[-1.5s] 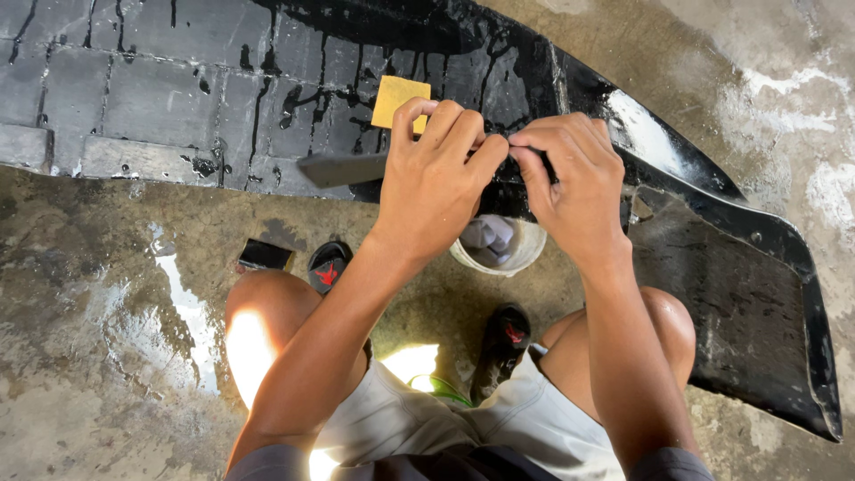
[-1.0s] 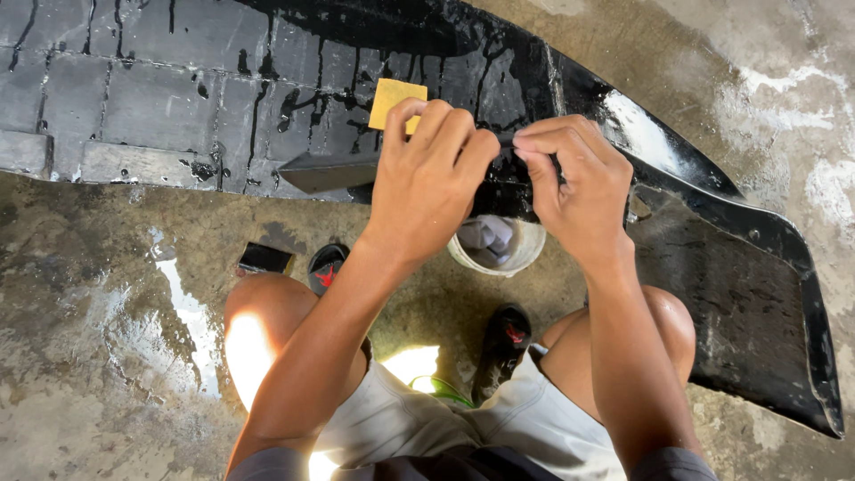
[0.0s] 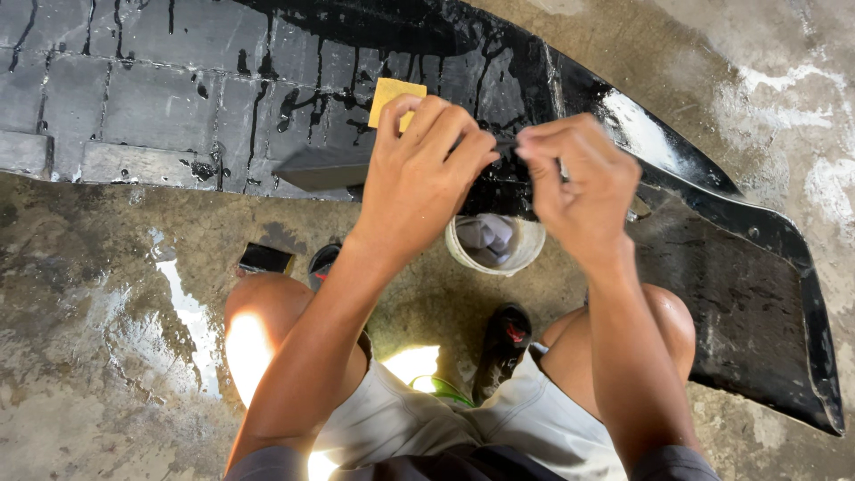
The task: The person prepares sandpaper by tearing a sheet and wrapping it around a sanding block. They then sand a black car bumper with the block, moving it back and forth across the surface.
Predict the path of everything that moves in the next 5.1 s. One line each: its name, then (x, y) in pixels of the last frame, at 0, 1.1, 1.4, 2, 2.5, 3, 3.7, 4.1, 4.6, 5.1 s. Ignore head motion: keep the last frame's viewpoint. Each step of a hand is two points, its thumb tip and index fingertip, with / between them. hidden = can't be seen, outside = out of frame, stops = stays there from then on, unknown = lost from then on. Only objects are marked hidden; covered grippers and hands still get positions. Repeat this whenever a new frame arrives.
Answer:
yellow-backed sandpaper: (341, 168) (517, 131) (506, 139) (514, 133) (505, 162) (508, 171) (515, 168) (521, 176) (520, 177) (519, 168)
left hand: (493, 155)/(482, 149) (447, 142)/(454, 137) (471, 162)/(478, 160) (472, 156)/(467, 144) (493, 158)/(493, 146) (497, 183)/(488, 177) (503, 172)/(501, 158) (505, 175)/(511, 163) stops
right hand: (530, 136)/(530, 150) (577, 137)/(584, 146) (523, 156)/(531, 163) (556, 140)/(556, 158) (512, 162)/(519, 167) (518, 175)/(524, 180) (514, 173)/(529, 173) (522, 177)/(535, 180) (518, 181)/(531, 184) (526, 167)/(531, 167)

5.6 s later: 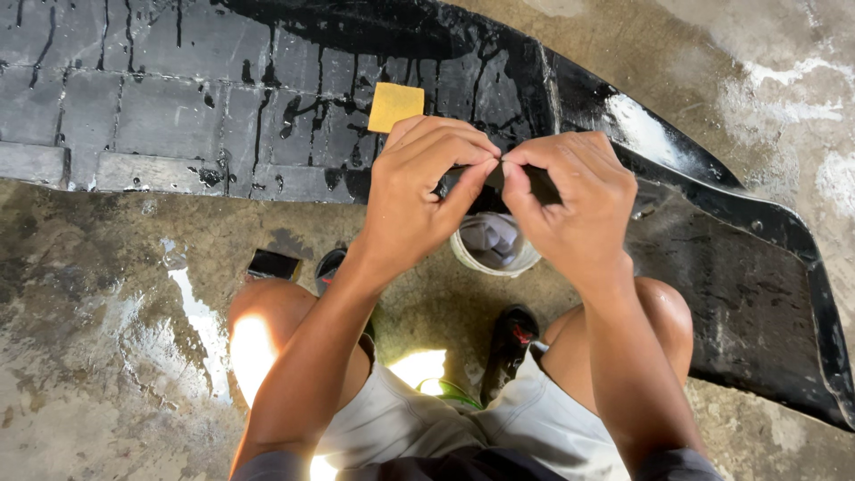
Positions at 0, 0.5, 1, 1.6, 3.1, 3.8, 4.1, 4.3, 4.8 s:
yellow-backed sandpaper: (500, 163) (502, 169) (492, 171) (492, 170) (520, 122) (497, 203) (492, 228) (501, 235) (485, 243)
left hand: (491, 164)/(483, 162) (487, 173)/(482, 165) (460, 167)/(464, 162) (450, 171)/(454, 165) (524, 196)/(524, 140) (441, 152)/(454, 76) (452, 167)/(487, 109) (474, 165)/(474, 161) (491, 184)/(479, 173)
right hand: (513, 162)/(518, 160) (519, 167)/(518, 160) (524, 164)/(525, 160) (524, 166)/(524, 159) (534, 183)/(550, 138) (610, 152)/(560, 126) (538, 164)/(533, 140) (534, 174)/(525, 164) (506, 185)/(511, 175)

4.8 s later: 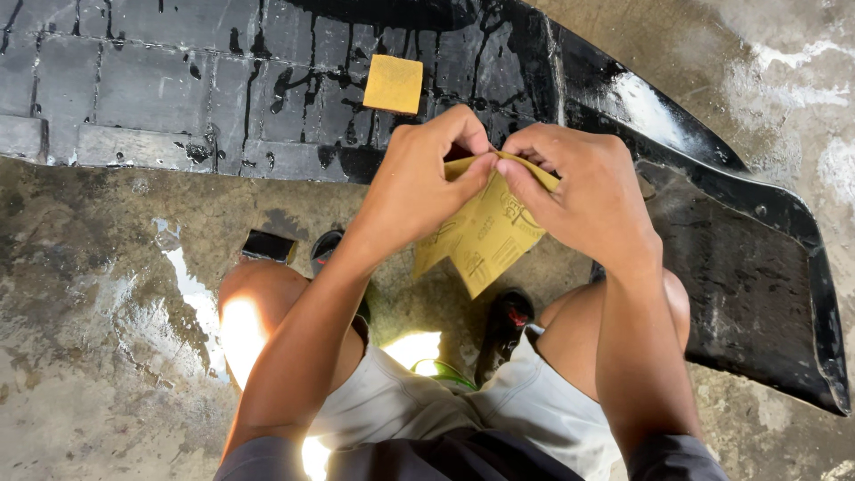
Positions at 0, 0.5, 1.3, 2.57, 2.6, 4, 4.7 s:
yellow-backed sandpaper: (484, 224) (489, 260) (507, 281) (486, 204) (487, 203) (502, 168) (494, 167)
left hand: (491, 163)/(479, 152) (503, 175)/(497, 173) (497, 155)/(498, 158) (483, 128)/(494, 135) (482, 128)/(494, 136) (486, 126)/(486, 105) (492, 124)/(496, 119)
right hand: (506, 163)/(512, 154) (519, 180)/(518, 178) (519, 180)/(527, 176) (519, 140)/(529, 133) (519, 139)/(529, 132) (523, 141)/(542, 107) (518, 138)/(531, 144)

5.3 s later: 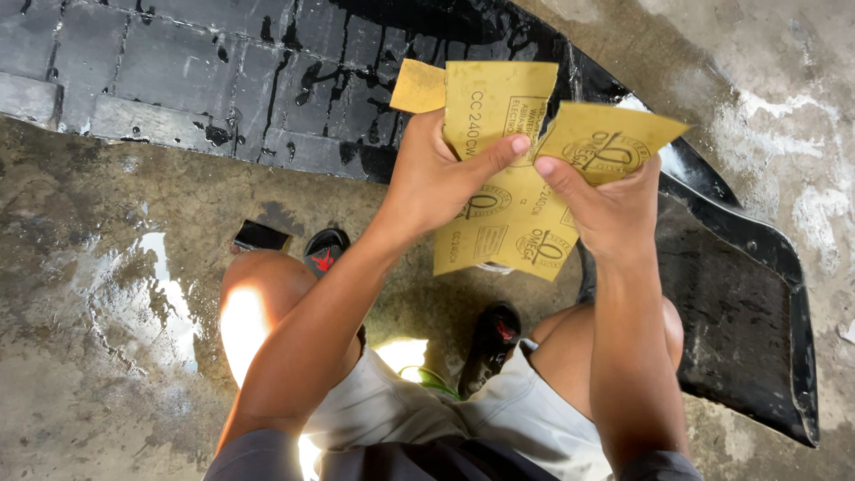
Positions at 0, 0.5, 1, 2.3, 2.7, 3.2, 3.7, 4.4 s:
yellow-backed sandpaper: (518, 176) (519, 167) (528, 167) (528, 151) (513, 140) (514, 139) (520, 118) (514, 114)
left hand: (521, 144)/(520, 133) (519, 139)/(519, 122) (519, 137)/(531, 126) (523, 141)/(530, 137) (516, 126)/(526, 123) (528, 149)/(526, 133) stops
right hand: (545, 161)/(564, 136) (544, 162)/(567, 124) (554, 153)/(572, 140) (558, 158)/(581, 137) (553, 155)/(568, 138) (551, 166)/(560, 145) (556, 162)/(573, 121) (548, 166)/(579, 117)

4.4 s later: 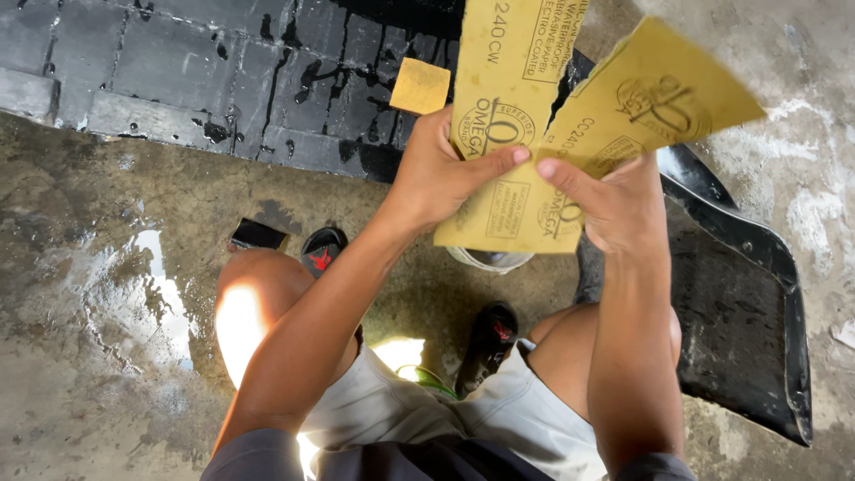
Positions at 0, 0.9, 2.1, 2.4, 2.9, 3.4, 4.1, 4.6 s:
yellow-backed sandpaper: (514, 114) (512, 89) (495, 90) (525, 87) (502, 82) (523, 76) (422, 58) outside
yellow-backed sandpaper strip: hidden hidden hidden hidden hidden hidden (643, 313) (597, 44)
left hand: (523, 152)/(523, 132) (517, 148)/(513, 110) (529, 141)/(521, 111) (534, 148)/(520, 109) (533, 142)/(513, 93) (522, 151)/(501, 89) (469, 88)/(449, 54) (295, 14)/outside
right hand: (548, 166)/(579, 117) (540, 160)/(546, 142) (551, 152)/(578, 129) (544, 181)/(544, 153) (551, 163)/(569, 133) (540, 173)/(544, 158) (688, 229)/(709, 194) (615, 132)/(601, 132)

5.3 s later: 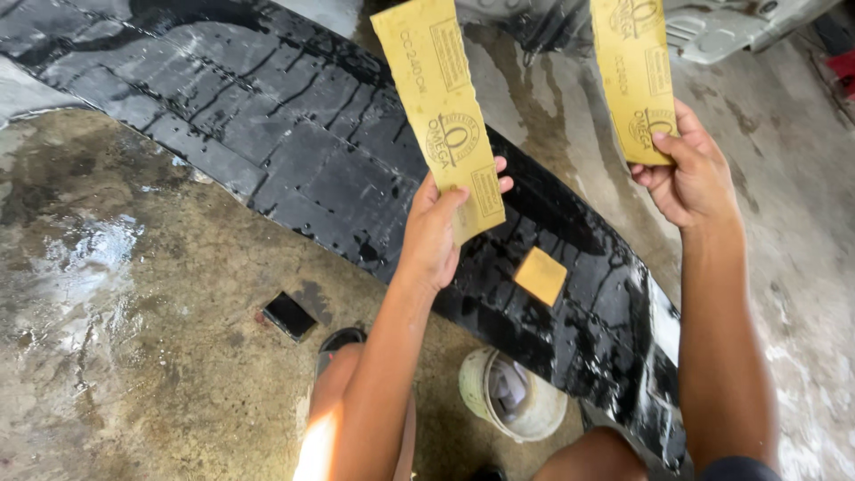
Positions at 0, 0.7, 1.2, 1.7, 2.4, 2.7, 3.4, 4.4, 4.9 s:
yellow-backed sandpaper: (441, 120) (424, 108) (417, 99) (425, 102) (543, 158) (571, 191) (647, 271) (695, 331) (654, 340)
yellow-backed sandpaper strip: (635, 73) outside outside outside hidden hidden hidden hidden hidden
yellow sanding block: (540, 275) (540, 275) (540, 275) (540, 275) (553, 279) (640, 291) (607, 361) (646, 368) (603, 363)
left hand: (465, 187)/(477, 149) (444, 178)/(457, 139) (429, 157)/(443, 128) (447, 161)/(458, 132) (524, 197)/(539, 180) (555, 222)/(569, 199) (611, 302)/(628, 293) (637, 403)/(647, 331) (615, 382)/(609, 357)
right hand: (656, 134)/(650, 97) outside outside outside (553, 309)/(560, 252) (632, 320)/(665, 291) (599, 386)/(616, 371) (658, 386)/(677, 375) (627, 381)/(691, 360)

